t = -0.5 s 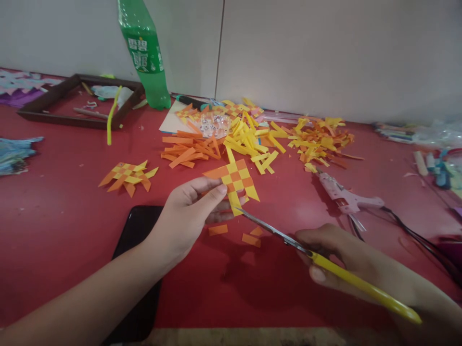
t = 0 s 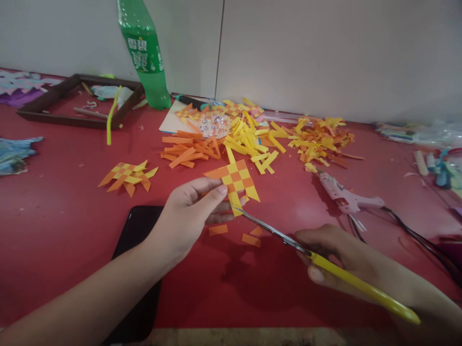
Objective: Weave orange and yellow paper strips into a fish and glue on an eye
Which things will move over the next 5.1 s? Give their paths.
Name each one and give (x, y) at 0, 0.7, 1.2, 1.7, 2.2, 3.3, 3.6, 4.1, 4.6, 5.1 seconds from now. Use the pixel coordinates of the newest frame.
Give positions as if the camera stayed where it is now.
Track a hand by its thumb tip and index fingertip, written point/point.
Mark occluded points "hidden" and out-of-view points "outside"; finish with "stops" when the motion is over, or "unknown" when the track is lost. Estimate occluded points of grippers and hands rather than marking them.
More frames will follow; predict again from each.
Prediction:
woven orange and yellow paper fish: (237, 181) (238, 181) (239, 182) (240, 183) (237, 180) (215, 189) (218, 195) (221, 197) (222, 198) (224, 200)
scissors with yellow and red handles: (307, 253) (308, 254) (308, 254) (308, 254) (308, 252) (308, 241) stops
left hand: (232, 187)/(227, 191) (233, 186)/(230, 192) (236, 186)/(232, 193) (235, 187)/(231, 194) (231, 185)/(229, 191) (232, 186)/(209, 183) (237, 187)/(217, 191) (239, 190)/(237, 192) (239, 193)/(235, 188) (240, 194)/(237, 189)
right hand: (301, 279)/(306, 273) (311, 284)/(306, 271) (312, 288)/(309, 272) (305, 284)/(310, 276) (302, 279)/(322, 268) unknown

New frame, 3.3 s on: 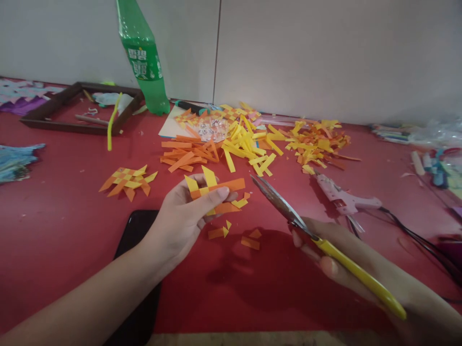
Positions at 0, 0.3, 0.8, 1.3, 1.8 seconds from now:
woven orange and yellow paper fish: (213, 193) (216, 198) (219, 200) (221, 202) (222, 203)
left hand: (230, 190)/(207, 187) (235, 191)/(215, 195) (236, 194)/(235, 195) (237, 196)/(233, 191) (238, 198)/(235, 192)

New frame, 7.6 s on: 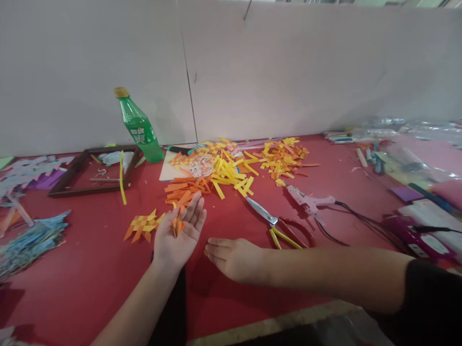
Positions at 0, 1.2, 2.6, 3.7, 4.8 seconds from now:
woven orange and yellow paper fish: (178, 219) (179, 221) (191, 205) (210, 218) (228, 234)
left hand: (180, 207)/(181, 215) (181, 209)/(179, 215) (198, 209)/(190, 211) (211, 215)/(206, 211) (228, 232)/(225, 235)
right hand: (214, 262)/(205, 255) (270, 156)/(271, 151) (216, 255)/(217, 253) (321, 198)/(309, 195) unknown

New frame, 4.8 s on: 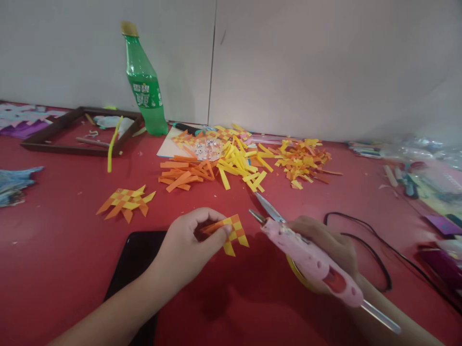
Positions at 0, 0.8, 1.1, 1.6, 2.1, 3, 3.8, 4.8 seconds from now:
woven orange and yellow paper fish: (230, 230) (229, 229) (229, 229) (229, 229) (230, 230) (229, 229) (227, 223) (203, 203)
pink hot glue gun: hidden (290, 256) (291, 257) (292, 259) (291, 257) (292, 258) (362, 215) (362, 215)
clear plastic box of googly eyes: (208, 148) (208, 148) (208, 148) (208, 148) (208, 148) (208, 148) (208, 148) (221, 172)
left hand: (231, 227)/(226, 231) (226, 229)/(227, 234) (226, 228)/(228, 233) (227, 230)/(228, 236) (228, 230)/(228, 236) (225, 230)/(228, 235) (221, 222)/(221, 226) (197, 200)/(192, 203)

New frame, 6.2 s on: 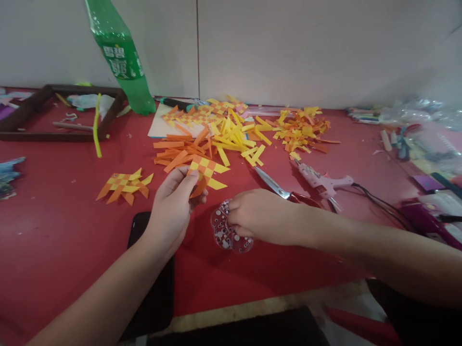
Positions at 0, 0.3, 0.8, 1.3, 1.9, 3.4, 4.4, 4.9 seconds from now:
woven orange and yellow paper fish: (203, 174) (208, 175) (235, 201) (237, 202) (241, 203) (255, 208) (256, 220) (255, 217)
small googly eye: hidden hidden (244, 190) (243, 194) (244, 195) hidden hidden (260, 209)
left hand: (203, 171)/(195, 179) (205, 172)/(201, 180) (229, 198)/(233, 195) (231, 202)/(238, 198) (233, 204)/(239, 199) (170, 228)/(153, 209) (254, 218)/(253, 223) (247, 214)/(247, 218)

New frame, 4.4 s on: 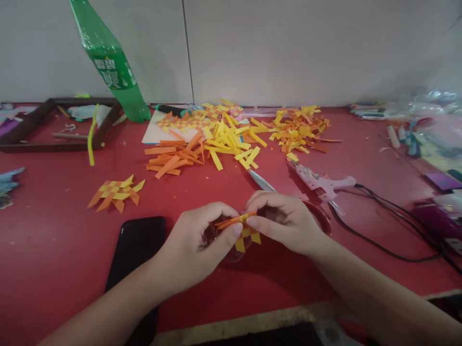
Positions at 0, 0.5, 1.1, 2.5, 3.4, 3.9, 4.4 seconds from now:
woven orange and yellow paper fish: (243, 227) (243, 223) (244, 225) (239, 254) (227, 218) (221, 203) (217, 198)
pink hot glue gun: (321, 184) (321, 184) (321, 184) (321, 184) (321, 184) (324, 173) hidden
small googly eye: hidden (247, 215) hidden (253, 242) hidden hidden hidden
left hand: (241, 225)/(241, 230) (234, 221)/(236, 225) (236, 222)/(238, 228) (241, 221)/(241, 230) (231, 218)/(237, 203) (223, 203)/(224, 187) (214, 193)/(212, 193)
right hand: (247, 218)/(248, 218) (249, 216)/(248, 216) (247, 216)/(249, 220) (250, 236)/(238, 233) (319, 176)/(318, 167) (339, 174)/(329, 163) unknown

